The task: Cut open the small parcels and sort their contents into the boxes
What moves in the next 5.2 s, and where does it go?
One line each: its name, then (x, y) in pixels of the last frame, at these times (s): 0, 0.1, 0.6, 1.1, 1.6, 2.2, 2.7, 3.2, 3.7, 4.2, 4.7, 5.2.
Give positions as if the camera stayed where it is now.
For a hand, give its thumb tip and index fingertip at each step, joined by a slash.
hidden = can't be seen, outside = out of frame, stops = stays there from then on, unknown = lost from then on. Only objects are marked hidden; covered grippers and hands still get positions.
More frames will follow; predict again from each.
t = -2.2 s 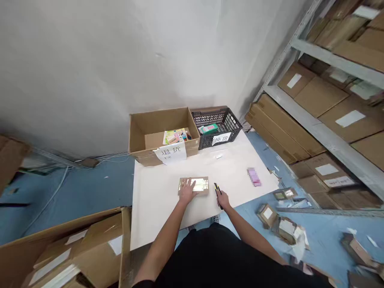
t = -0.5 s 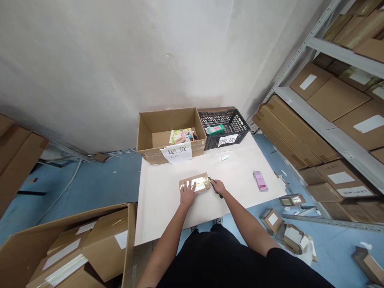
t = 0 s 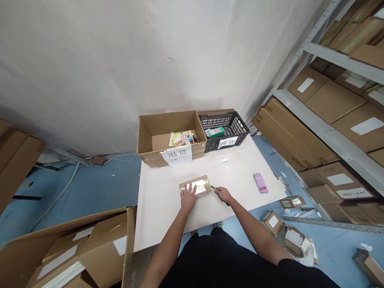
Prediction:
small taped cardboard parcel: (195, 187) (195, 187) (195, 188) (208, 189) (187, 193) (192, 189) (194, 190) (194, 189) (200, 187) (210, 186) stops
yellow and black utility knife: (219, 194) (218, 190) (222, 195) (218, 183) (207, 196) (201, 198) (190, 181) (199, 193) (217, 188) (226, 174) (229, 182) (237, 191)
right hand: (214, 188)/(216, 193) (213, 183)/(215, 189) (216, 189)/(218, 194) (214, 175)/(216, 180) (205, 187)/(204, 192) (199, 188)/(199, 190) (189, 182)/(192, 181) (203, 200)/(202, 196) (213, 190)/(216, 190) (222, 175)/(225, 176) (225, 178)/(227, 184) (230, 185)/(232, 191)

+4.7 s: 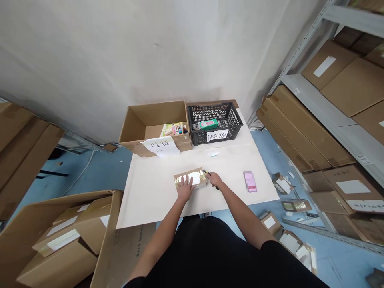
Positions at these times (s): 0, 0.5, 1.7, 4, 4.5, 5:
yellow and black utility knife: (211, 178) (217, 188) (203, 167) (217, 176) stops
left hand: (194, 186)/(193, 178) (195, 186)/(193, 178) (187, 192)/(187, 182) (186, 183)/(180, 183) (183, 184)/(184, 189) (184, 181)/(185, 185)
right hand: (206, 174)/(208, 179) (210, 181)/(213, 187) (198, 171)/(203, 168) unknown

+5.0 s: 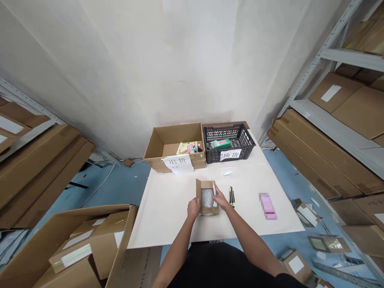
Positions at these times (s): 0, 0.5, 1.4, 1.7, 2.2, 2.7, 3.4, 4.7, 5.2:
small taped cardboard parcel: (208, 198) (206, 199) (207, 201) (207, 198) (201, 190) (190, 185) hidden (168, 193) (168, 193)
small orange product packet: hidden hidden hidden hidden hidden hidden (192, 186) (202, 190) (202, 194)
clear bubble wrap: (207, 198) (207, 198) (207, 198) (207, 198) (198, 191) (189, 186) (195, 183) (218, 187) (214, 190)
left hand: (198, 199)/(199, 203) (196, 205)/(197, 196) (208, 222)/(207, 216) (207, 217)/(206, 216) (198, 209)/(201, 210) (186, 203)/(189, 205) unknown
right hand: (214, 198)/(213, 186) (219, 201)/(219, 191) (212, 190)/(208, 179) (210, 187)/(209, 179) (201, 193)/(198, 185) (190, 199)/(187, 183) (195, 181)/(192, 175) (225, 201)/(229, 190) (211, 207)/(206, 196)

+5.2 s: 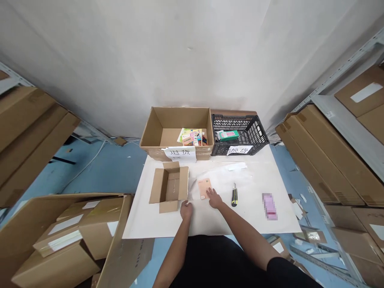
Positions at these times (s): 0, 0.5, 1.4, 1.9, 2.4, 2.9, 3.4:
small orange product packet: (205, 189) (210, 191) (240, 184) (232, 186) (212, 163) (191, 133) (191, 133)
right hand: (212, 201)/(207, 189) (215, 205)/(211, 191) (238, 184)/(234, 172) (236, 183)/(233, 172) (218, 168)/(220, 158) (213, 137)/(215, 133) (240, 188)/(240, 181)

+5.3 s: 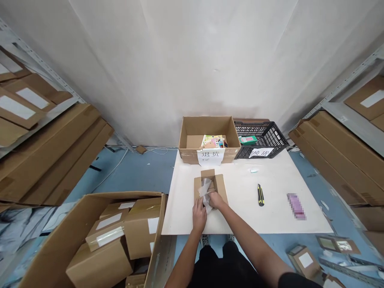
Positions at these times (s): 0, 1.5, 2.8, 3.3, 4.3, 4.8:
small cardboard parcel with white label: (107, 230) (107, 230) (107, 230) (107, 230) (115, 225) (97, 244)
left hand: (204, 211)/(209, 208) (369, 258)/(383, 258) outside outside (112, 230)/(99, 238) (116, 237)/(94, 251)
right hand: (208, 198)/(206, 196) outside (146, 277)/(130, 267) (118, 259)/(102, 252) (128, 222)/(125, 214) (120, 232)/(110, 225)

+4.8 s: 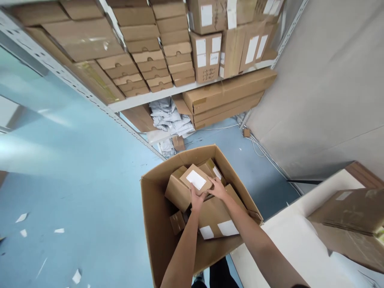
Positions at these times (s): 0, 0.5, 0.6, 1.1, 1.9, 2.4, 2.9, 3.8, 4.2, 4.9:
small cardboard parcel with white label: (196, 180) (208, 195) (234, 219) outside outside outside outside outside outside outside
right hand: (209, 191)/(208, 177) (221, 222)/(217, 209) (242, 252)/(241, 237) outside outside outside unknown

